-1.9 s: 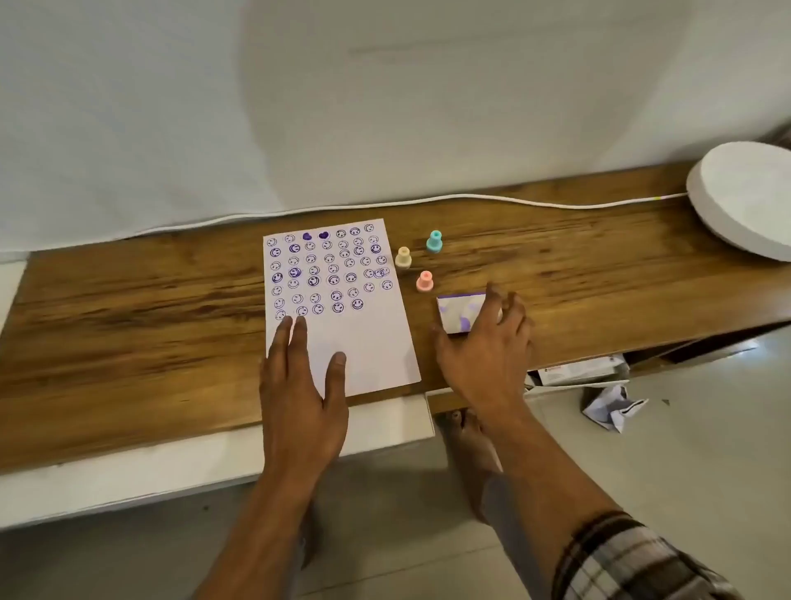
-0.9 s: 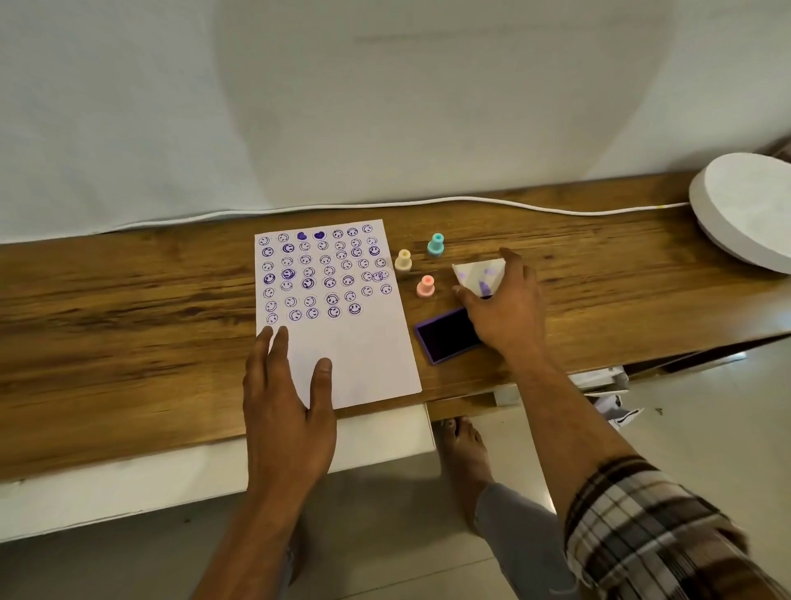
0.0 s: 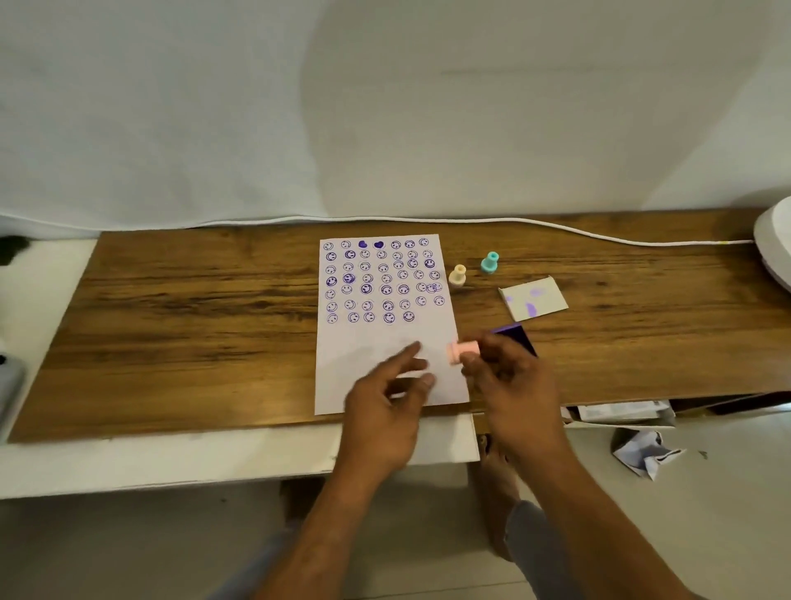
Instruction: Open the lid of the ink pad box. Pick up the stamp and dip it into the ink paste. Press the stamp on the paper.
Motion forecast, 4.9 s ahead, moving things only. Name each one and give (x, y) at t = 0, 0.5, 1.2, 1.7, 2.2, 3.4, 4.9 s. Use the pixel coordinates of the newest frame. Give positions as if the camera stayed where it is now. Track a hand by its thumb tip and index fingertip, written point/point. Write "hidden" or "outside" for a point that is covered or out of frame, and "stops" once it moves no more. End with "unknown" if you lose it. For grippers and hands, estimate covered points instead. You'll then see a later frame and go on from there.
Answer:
pink stamp: (466, 351) (455, 376) (494, 344) (486, 352) (485, 354) (425, 316) (427, 315)
small pink stamp cap: (452, 354) (439, 377) (408, 366) (403, 364) (404, 365) (385, 373) (386, 375)
left hand: (430, 380)/(424, 347) (437, 384)/(441, 370) (408, 374)/(410, 366) (403, 371)/(403, 363) (405, 373)/(405, 362) (388, 378)/(384, 366) (390, 379)/(383, 368)
right hand: (464, 359)/(464, 340) (458, 383)/(453, 359) (495, 348)/(497, 328) (489, 371)/(493, 343) (494, 367)/(491, 342) (435, 317)/(426, 301) (434, 321)/(424, 304)

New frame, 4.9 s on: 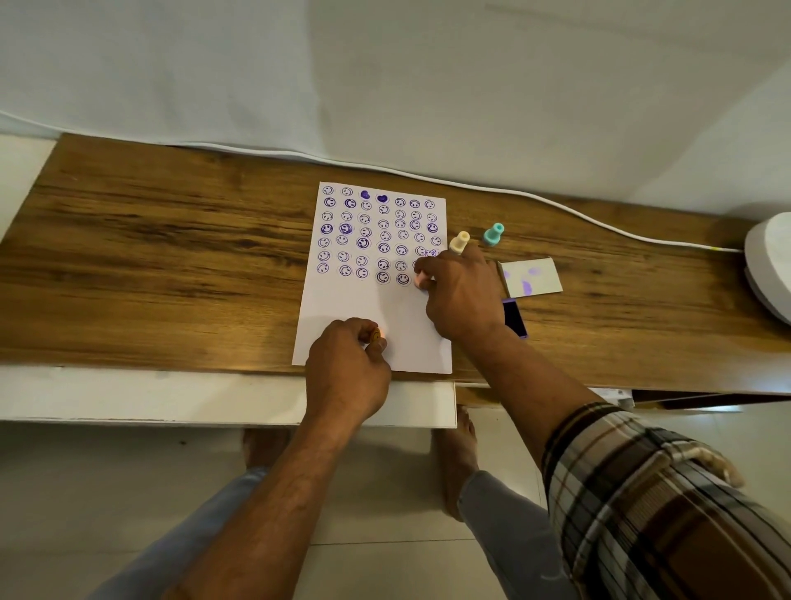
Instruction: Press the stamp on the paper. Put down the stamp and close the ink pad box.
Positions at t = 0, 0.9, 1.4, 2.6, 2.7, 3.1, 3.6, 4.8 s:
white ink-stained ink pad lid: (530, 277) (530, 277) (530, 277) (527, 272) (528, 272) (499, 313) (490, 318) (436, 341)
purple ink pad box: (512, 319) (512, 319) (512, 319) (512, 319) (512, 319) (512, 319) (495, 321) (433, 339)
pink stamp: (421, 280) (430, 318) (424, 328) (474, 272) stops
small pink stamp cap: (376, 334) (411, 319) (411, 328) hidden hidden hidden hidden hidden
left hand: (380, 339)/(372, 326) (409, 332)/(409, 313) (408, 335)/(410, 318) (378, 311)/(379, 292) (377, 311)/(377, 293) (370, 308)/(369, 292) (371, 308)/(371, 293) (414, 327)/(434, 332)
right hand: (429, 286)/(422, 267) (435, 325)/(441, 301) (431, 335)/(434, 312) (500, 274)/(552, 247) (502, 268)/(558, 242) (467, 316)/(533, 278) (457, 322)/(519, 289) (411, 376)/(451, 304)

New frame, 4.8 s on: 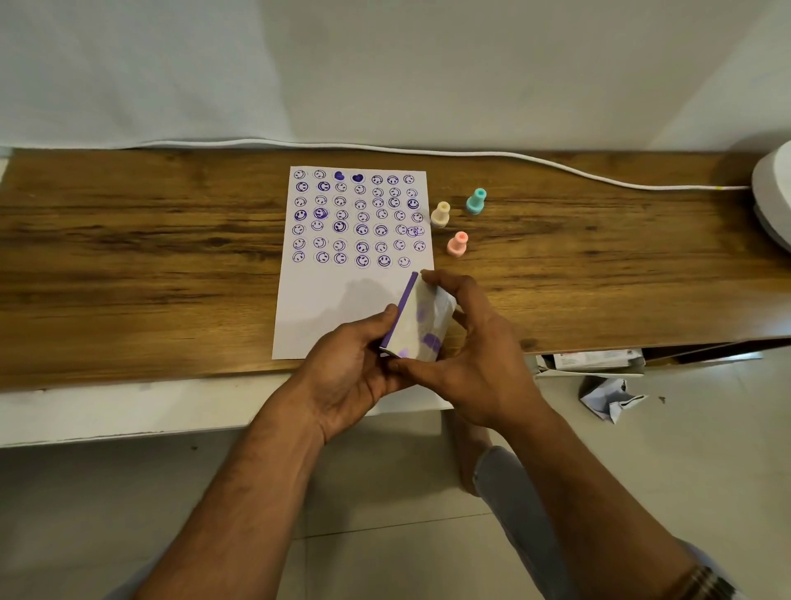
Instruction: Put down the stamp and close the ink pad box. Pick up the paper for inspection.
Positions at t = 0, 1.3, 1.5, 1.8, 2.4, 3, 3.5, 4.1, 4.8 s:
white ink-stained ink pad lid: (421, 320) (507, 276) stops
purple ink pad box: (412, 319) (500, 284) (500, 284) (500, 284) (500, 284) (500, 284) (500, 284) (500, 284) hidden
paper with purple stamp prints: (357, 261) (357, 261) (358, 260) (351, 261) (343, 230) (362, 271) (363, 261) (363, 256) (355, 279)
left hand: (393, 309)/(418, 311) (331, 309)/(280, 276) (340, 299)/(289, 266) (310, 279)/(290, 268) (288, 278)/(293, 251) (299, 305)/(288, 286) (296, 304)/(288, 293) (297, 302)/(290, 293) (298, 310)/(285, 276)
right hand: (393, 361)/(429, 280) (383, 340)/(393, 298) (383, 343)/(392, 299) (382, 347)/(391, 301) (417, 277)/(432, 256) (437, 284)/(446, 274) (436, 281)/(441, 276) (440, 276)/(444, 273) (443, 253)/(453, 245)

